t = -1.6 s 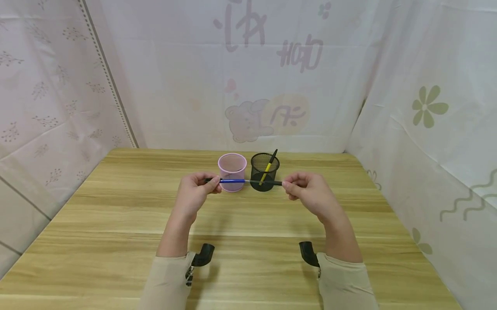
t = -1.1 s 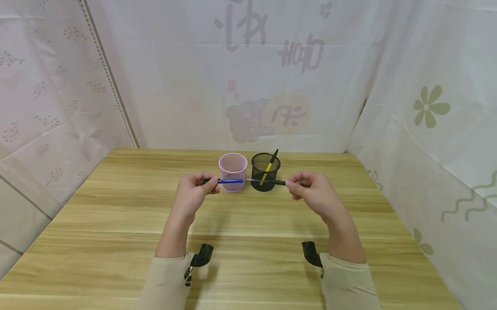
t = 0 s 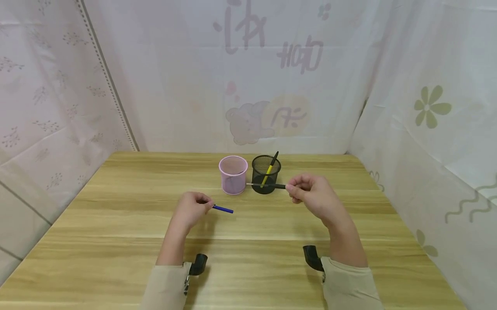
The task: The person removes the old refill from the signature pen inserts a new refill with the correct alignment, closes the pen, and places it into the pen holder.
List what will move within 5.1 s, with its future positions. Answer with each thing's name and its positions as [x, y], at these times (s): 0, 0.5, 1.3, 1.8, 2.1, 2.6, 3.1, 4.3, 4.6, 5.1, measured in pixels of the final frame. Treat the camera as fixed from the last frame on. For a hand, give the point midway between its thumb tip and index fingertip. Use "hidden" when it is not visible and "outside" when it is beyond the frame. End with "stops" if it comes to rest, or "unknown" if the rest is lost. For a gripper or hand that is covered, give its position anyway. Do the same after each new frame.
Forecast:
blue pen barrel: [217, 208] [218, 217] [217, 221] [222, 219] stops
black pen grip section: [279, 186] [279, 186] [278, 187] [275, 189] [273, 191] [273, 191] [276, 190] [268, 190] [277, 186] [284, 183]
thin pen refill: [259, 184] [259, 185] [259, 187] [255, 188] [254, 190] [253, 191] [251, 190] [252, 195] [251, 193] [246, 190]
left hand: [222, 204] [221, 214] [220, 217] [242, 194] [252, 192] [248, 193] [240, 192] [254, 200] [245, 199] [238, 197]
right hand: [295, 188] [295, 188] [295, 189] [291, 191] [290, 192] [289, 192] [292, 190] [284, 188] [292, 184] [300, 181]

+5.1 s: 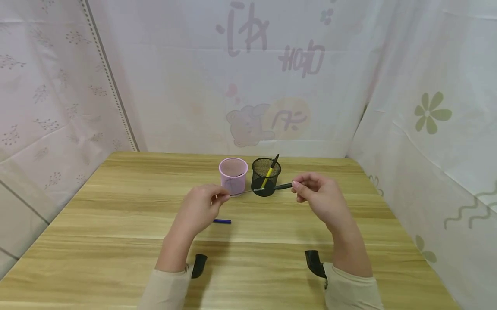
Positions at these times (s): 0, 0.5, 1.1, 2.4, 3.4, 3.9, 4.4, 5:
thin pen refill: [246, 192] [246, 194] [247, 200] [248, 207] [248, 205] [251, 194] [254, 192] [261, 188]
left hand: [238, 198] [240, 196] [244, 201] [243, 205] [242, 208] [243, 197] [243, 196] [255, 190]

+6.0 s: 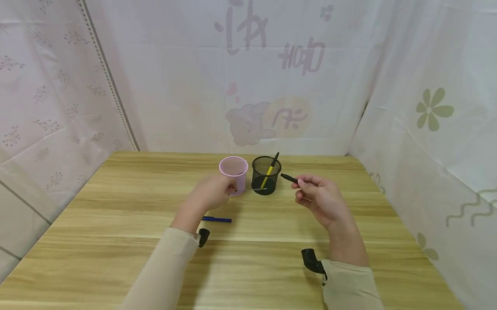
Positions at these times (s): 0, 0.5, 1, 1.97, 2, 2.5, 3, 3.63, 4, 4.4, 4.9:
thin pen refill: [250, 190] [247, 200] [252, 202] stops
left hand: [240, 193] [243, 201] [245, 203] [244, 201] [244, 200] [252, 180] [247, 170] [238, 172] [239, 176] [239, 176] [241, 165]

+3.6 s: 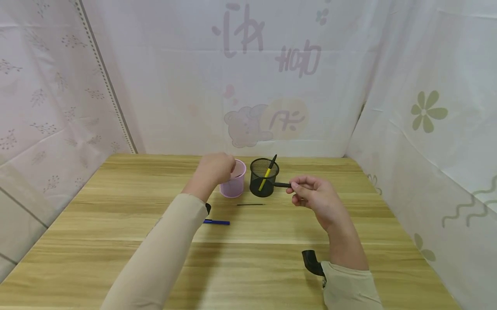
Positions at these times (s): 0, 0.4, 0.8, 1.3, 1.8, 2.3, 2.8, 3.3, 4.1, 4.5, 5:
black pen grip section: [284, 185] [285, 185] [285, 185] [285, 185] [284, 186] [287, 183] [290, 178] [283, 179] [274, 182] stops
thin pen refill: hidden hidden hidden hidden [235, 165] [242, 164] [247, 178] [248, 178] [250, 180] [252, 182] [255, 185]
left hand: [236, 174] [236, 178] [237, 178] [239, 167] [240, 158] [238, 158] [234, 176] [235, 177] [242, 179] [250, 181] [254, 185]
right hand: [298, 185] [299, 185] [299, 185] [300, 185] [298, 185] [302, 182] [307, 178] [299, 179] [290, 183] [286, 185] [287, 186]

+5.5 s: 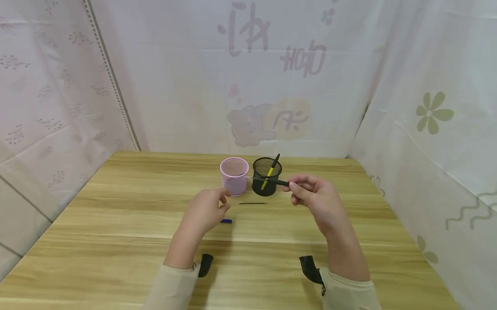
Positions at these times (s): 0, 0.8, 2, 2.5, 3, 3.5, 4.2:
blue pen barrel: [226, 221] [223, 224] [233, 186] [235, 184] [237, 186] [239, 188] [241, 190]
black pen grip section: [283, 183] [282, 181] [278, 184] [282, 183] [275, 185] [266, 187] [267, 190]
left hand: [240, 202] [227, 226] [241, 189] [242, 186] [248, 188] [250, 189] [251, 191]
right hand: [297, 185] [296, 182] [293, 184] [297, 183] [291, 184] [287, 189] [284, 191]

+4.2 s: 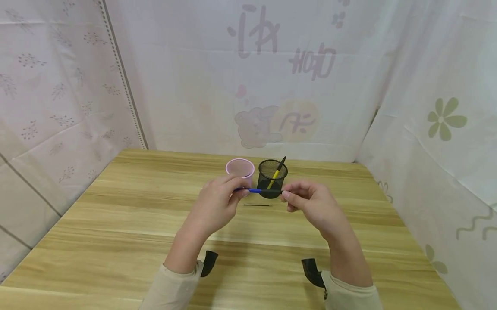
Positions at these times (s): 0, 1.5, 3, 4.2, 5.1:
blue pen barrel: [247, 190] [246, 192] [245, 196] [243, 200] [242, 200]
left hand: [257, 192] [256, 194] [255, 198] [253, 201] [252, 201]

